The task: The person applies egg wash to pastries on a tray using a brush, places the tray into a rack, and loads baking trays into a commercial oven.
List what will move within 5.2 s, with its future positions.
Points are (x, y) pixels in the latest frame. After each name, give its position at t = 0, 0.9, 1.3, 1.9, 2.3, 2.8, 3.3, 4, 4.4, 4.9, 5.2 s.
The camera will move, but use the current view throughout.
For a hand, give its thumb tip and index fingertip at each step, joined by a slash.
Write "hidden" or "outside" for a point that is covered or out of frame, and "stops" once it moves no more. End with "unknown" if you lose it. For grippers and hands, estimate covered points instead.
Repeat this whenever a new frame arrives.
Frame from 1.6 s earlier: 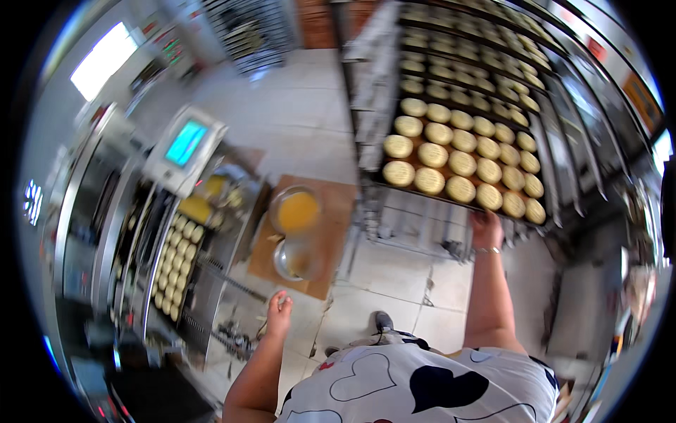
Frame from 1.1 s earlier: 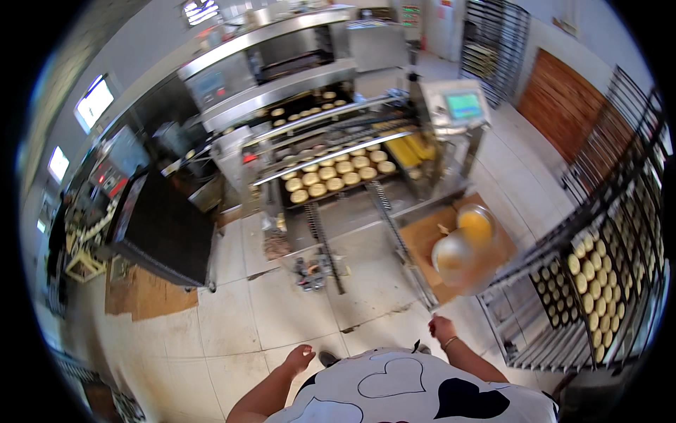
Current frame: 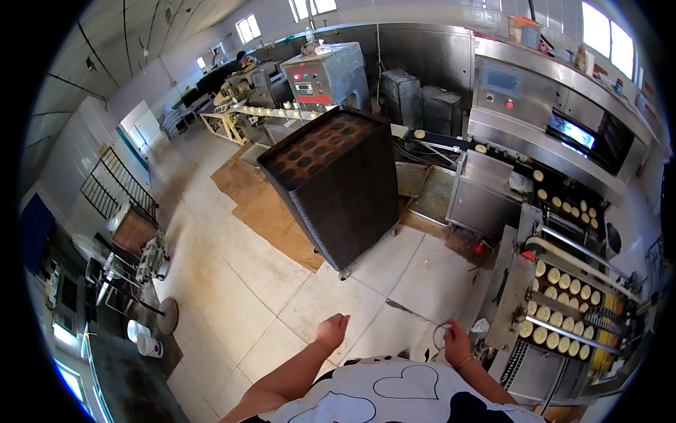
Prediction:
empty dark baking tray with round marks: (320, 146) (321, 156) (324, 156) (398, 160) (540, 165) (585, 150) (580, 128) hidden hidden hidden hidden
empty dark baking tray with round marks: hidden hidden hidden (322, 129) (322, 129) (322, 129) (322, 129) (322, 129) (318, 137) (312, 141) (313, 140)
left hand: (348, 319)/(342, 325) (309, 184)/(304, 184) (300, 185)/(296, 184) (330, 156)/(334, 145) (494, 138)/(503, 130) (553, 136)/(555, 129) (520, 134)/(521, 130) (358, 147)/(357, 136) (304, 173)/(303, 172) (266, 193)/(255, 195) (269, 196)/(264, 203)
right hand: (447, 333)/(448, 325) (427, 227)/(425, 222) (389, 174)/(386, 173) (460, 159)/(462, 152) (556, 184)/(576, 191) (598, 173)/(610, 180) (566, 123)/(576, 134) (472, 150)/(470, 149) (406, 154)/(403, 154) (389, 154)/(385, 154) (397, 162)/(393, 162)

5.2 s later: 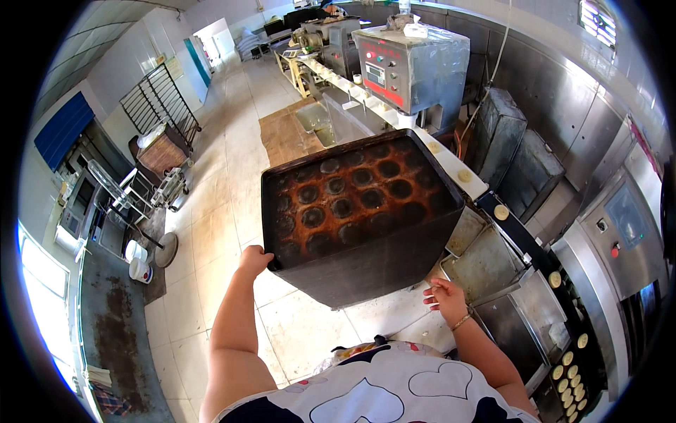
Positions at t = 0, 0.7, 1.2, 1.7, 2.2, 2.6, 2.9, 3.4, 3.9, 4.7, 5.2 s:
empty dark baking tray with round marks: (354, 198) (368, 189) (602, 310) hidden hidden hidden hidden hidden hidden hidden hidden
empty dark baking tray with round marks: hidden hidden (410, 170) (410, 170) (410, 170) (410, 170) (410, 170) (410, 170) (410, 170) (410, 170) (352, 202)
left hand: (270, 256)/(264, 259) (236, 225)/(248, 195) (536, 307)/(545, 266) (612, 348)/(627, 328) (617, 319)/(619, 311) (590, 300)/(596, 289) (553, 313)/(562, 304) (408, 318)/(413, 317) (367, 362)/(375, 357) (314, 295)/(312, 293) (262, 249)/(257, 248)
right hand: (435, 289)/(432, 283) (437, 226)/(439, 222) (573, 373)/(585, 372) unknown

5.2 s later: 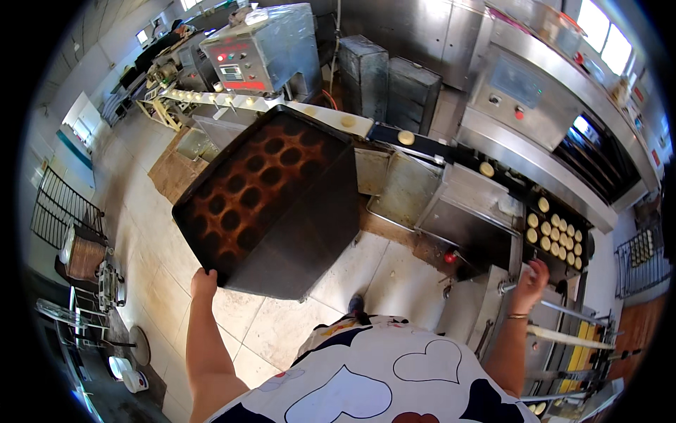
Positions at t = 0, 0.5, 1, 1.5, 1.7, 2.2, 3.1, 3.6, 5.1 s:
empty dark baking tray with round marks: (257, 188) (242, 184) (241, 182) (474, 193) (542, 218) (595, 185) (593, 143) stops
empty dark baking tray with round marks: hidden hidden hidden (273, 161) (273, 161) (273, 161) (273, 161) (253, 198) (557, 194)
left hand: (205, 272)/(201, 275) (192, 267)/(192, 266) (161, 247)/(153, 209) (433, 188)/(428, 155) (524, 193)/(524, 167) (581, 161)/(581, 144) (383, 121)/(380, 111) (203, 288)/(195, 287) (523, 181)/(521, 157)
right hand: (525, 271)/(529, 263) (345, 221)/(341, 222) (323, 179)/(320, 175) (530, 233)/(544, 227) (567, 257)/(582, 260) (612, 213)/(622, 217) (553, 174)/(553, 174) (424, 192)/(421, 187) (564, 250)/(579, 253)

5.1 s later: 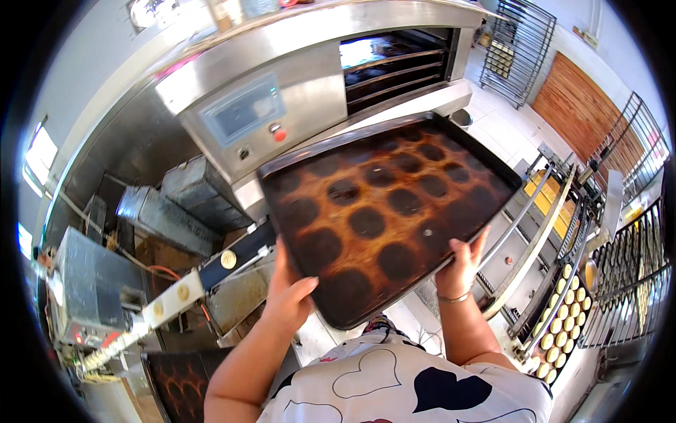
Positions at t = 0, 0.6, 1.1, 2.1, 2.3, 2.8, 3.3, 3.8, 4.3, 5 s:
empty dark baking tray with round marks: (384, 211) (407, 59) (377, 49) (396, 41) (396, 41) hidden hidden hidden hidden hidden
left hand: (320, 283)/(299, 227) (365, 84)/(360, 77) (291, 240)/(287, 233) (348, 389)/(344, 384) (365, 414)/(361, 407) (487, 416)/(487, 411) (521, 394)/(521, 389) (557, 367)/(556, 362) (559, 364)/(555, 365) (544, 372)/(540, 372)
right hand: (456, 244)/(478, 214) (455, 78)/(467, 74) (366, 45)/(380, 45) (404, 361)/(399, 353) (423, 393)/(417, 384) (539, 405)/(538, 399) (560, 391)/(559, 385) (576, 345)/(577, 338) (582, 308)/(586, 298) (573, 306)/(571, 300)

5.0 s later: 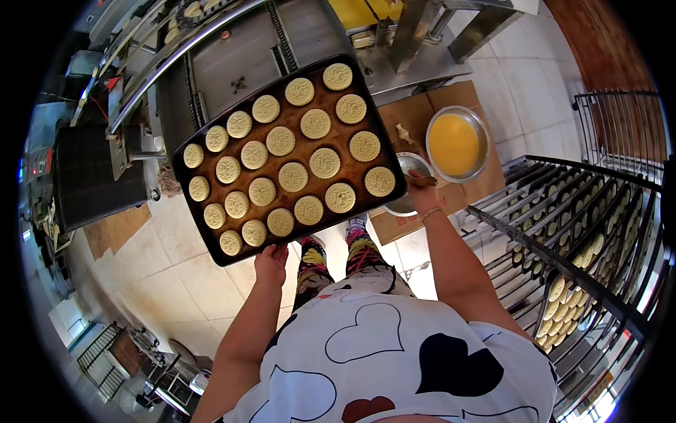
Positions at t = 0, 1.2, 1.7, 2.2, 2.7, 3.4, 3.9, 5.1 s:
wooden pastry brush: (419, 180) (468, 168) (361, 128) (298, 93) (229, 133) (254, 164) (280, 152) (479, 149)
left hand: (273, 246)/(271, 242) (273, 248)/(274, 243) (280, 260)/(283, 263) (256, 292)/(255, 290) (248, 292)/(246, 290) (250, 292)/(247, 289) (254, 294)/(250, 291) (298, 287)/(291, 279)
right hand: (406, 185)/(408, 173) (456, 168)/(466, 157) (349, 139)/(361, 117) (299, 102)/(306, 90) (229, 137)/(237, 120) (250, 172)/(260, 163) (278, 161)/(289, 150) (468, 150)/(476, 146)

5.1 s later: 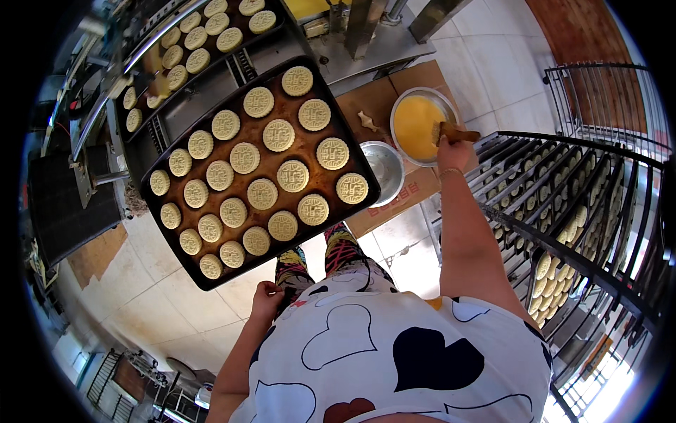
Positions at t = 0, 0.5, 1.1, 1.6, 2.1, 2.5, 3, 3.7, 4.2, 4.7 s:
wooden pastry brush: (454, 134) (447, 144) (415, 168) (290, 181) (217, 222) (338, 147) (294, 219) (402, 173) (200, 267) (150, 203)
left hand: (282, 294)/(274, 286) (282, 289)/(276, 282) (266, 300)/(259, 293) (247, 315)/(240, 309) (241, 316)/(234, 310) (242, 319)/(235, 313) (240, 313)/(233, 306) (243, 316)/(234, 308) (247, 324)/(240, 319) (257, 334)/(251, 331)
right hand: (443, 136)/(451, 131) (432, 144)/(439, 135) (393, 175)/(407, 152) (275, 193)/(286, 169) (213, 232)/(217, 211) (319, 154)/(331, 135) (282, 229)/(290, 212) (384, 180)/(394, 163) (206, 277)/(199, 262) (156, 208)/(152, 199)

